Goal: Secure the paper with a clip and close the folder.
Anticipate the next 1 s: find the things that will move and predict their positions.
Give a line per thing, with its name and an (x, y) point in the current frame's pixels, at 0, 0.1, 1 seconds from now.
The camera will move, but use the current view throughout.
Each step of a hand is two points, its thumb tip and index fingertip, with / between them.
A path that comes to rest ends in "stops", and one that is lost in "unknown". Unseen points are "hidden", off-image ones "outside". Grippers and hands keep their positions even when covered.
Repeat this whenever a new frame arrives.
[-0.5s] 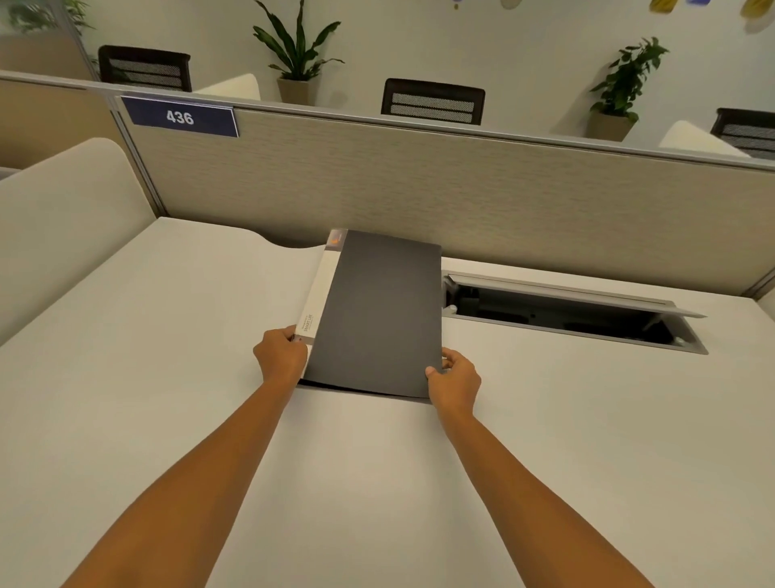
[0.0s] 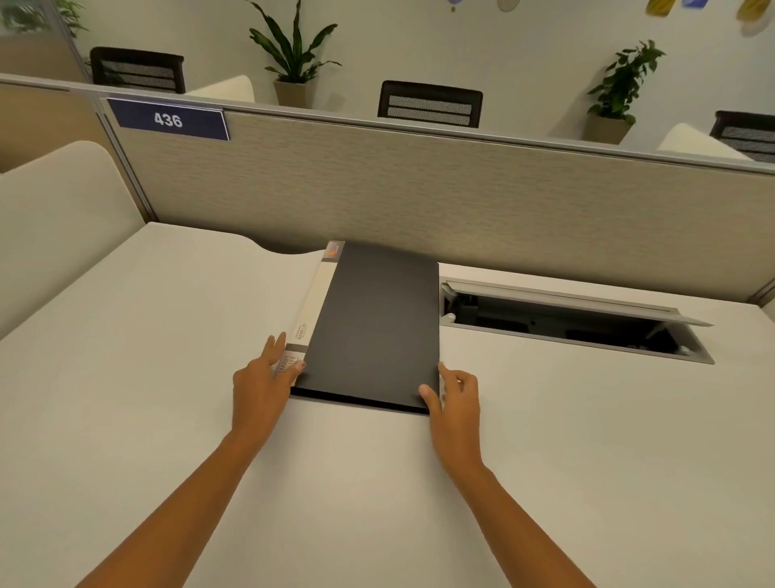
left hand: (300, 361)/(279, 332) (303, 380)/(282, 340) (307, 373)/(279, 332)
right hand: (425, 384)/(442, 362) (417, 401)/(434, 367) (424, 376)/(438, 342)

